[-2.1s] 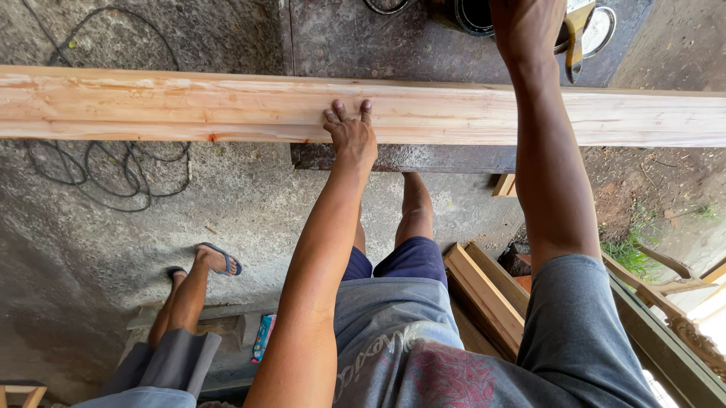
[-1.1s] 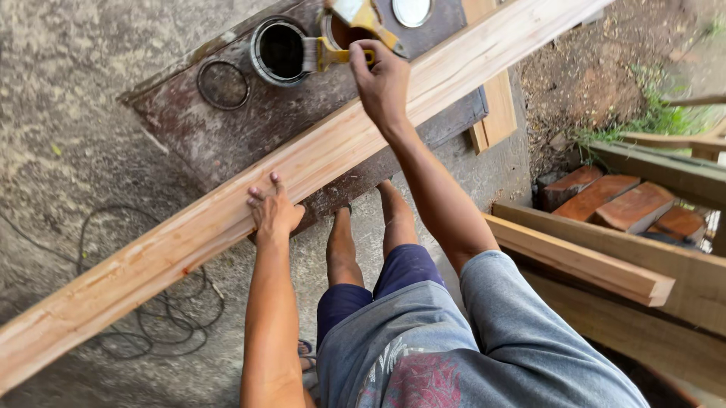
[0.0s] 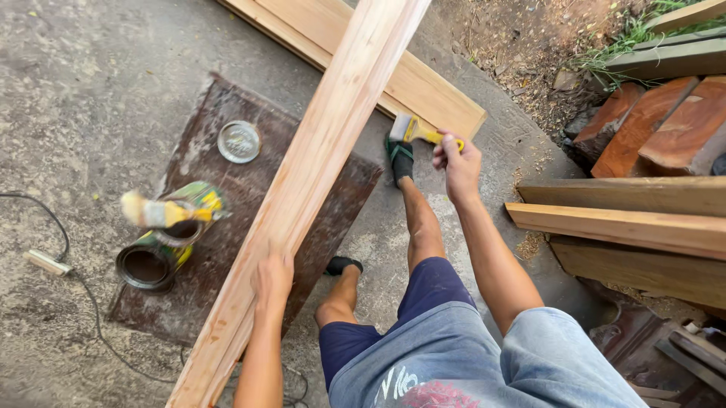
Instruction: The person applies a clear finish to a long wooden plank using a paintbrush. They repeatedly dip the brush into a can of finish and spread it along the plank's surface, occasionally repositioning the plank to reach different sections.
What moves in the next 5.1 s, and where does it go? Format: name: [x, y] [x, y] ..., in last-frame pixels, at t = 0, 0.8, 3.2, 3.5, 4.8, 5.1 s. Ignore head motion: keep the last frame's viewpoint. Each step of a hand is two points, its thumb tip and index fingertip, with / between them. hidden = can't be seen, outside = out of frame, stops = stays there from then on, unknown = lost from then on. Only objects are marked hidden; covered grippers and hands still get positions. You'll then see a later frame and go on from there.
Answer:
yellow-handled paintbrush with grey-white bristles: [424, 134] [468, 15] hidden hidden [413, 97] [378, 148]
left hand: [288, 255]/[271, 236] [371, 42]/outside [370, 44]/[381, 2] [374, 41]/[385, 1] [310, 217]/[291, 189] [240, 268]/[236, 253]
right hand: [449, 134]/[440, 130] [493, 7]/[483, 11] unknown

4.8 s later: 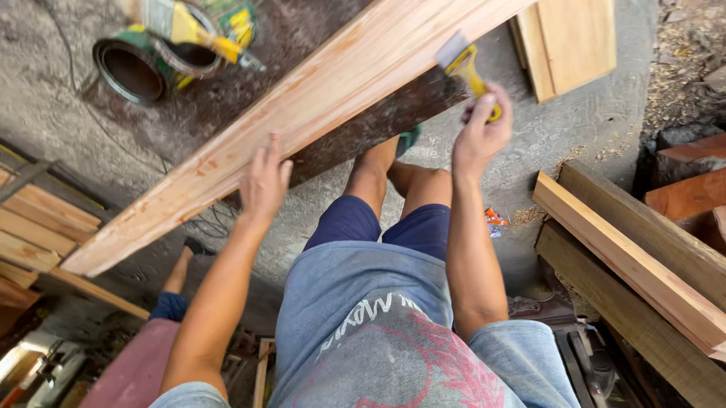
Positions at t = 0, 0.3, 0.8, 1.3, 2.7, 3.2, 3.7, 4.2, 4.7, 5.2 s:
yellow-handled paintbrush with grey-white bristles: [468, 70] [390, 124] [306, 183] [250, 215] hidden hidden hidden [294, 221] [224, 246] [135, 290]
left hand: [291, 163]/[277, 128] [210, 180]/[209, 163] [204, 200]/[200, 165] [158, 231]/[158, 206] [197, 212]/[190, 192] [196, 214]/[188, 193] [201, 212]/[194, 192] [189, 272]/[168, 259] [169, 316]/[141, 304] [118, 323]/[81, 324]
right hand: [487, 96]/[485, 85] [411, 140]/[409, 129] [324, 201]/[323, 186] [262, 229]/[259, 217] unknown

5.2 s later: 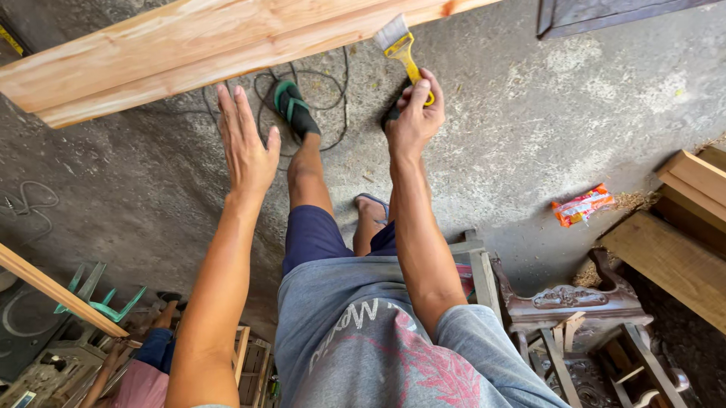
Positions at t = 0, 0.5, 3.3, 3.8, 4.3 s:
yellow-handled paintbrush with grey-white bristles: [405, 57] [366, 72] [181, 142] [112, 136] [154, 118]
left hand: [276, 130]/[236, 88] [155, 98]/[113, 51] unknown
right hand: [425, 81]/[421, 70] [382, 97]/[381, 84] [187, 155]/[185, 143] [117, 165]/[101, 144] [165, 136]/[162, 121]

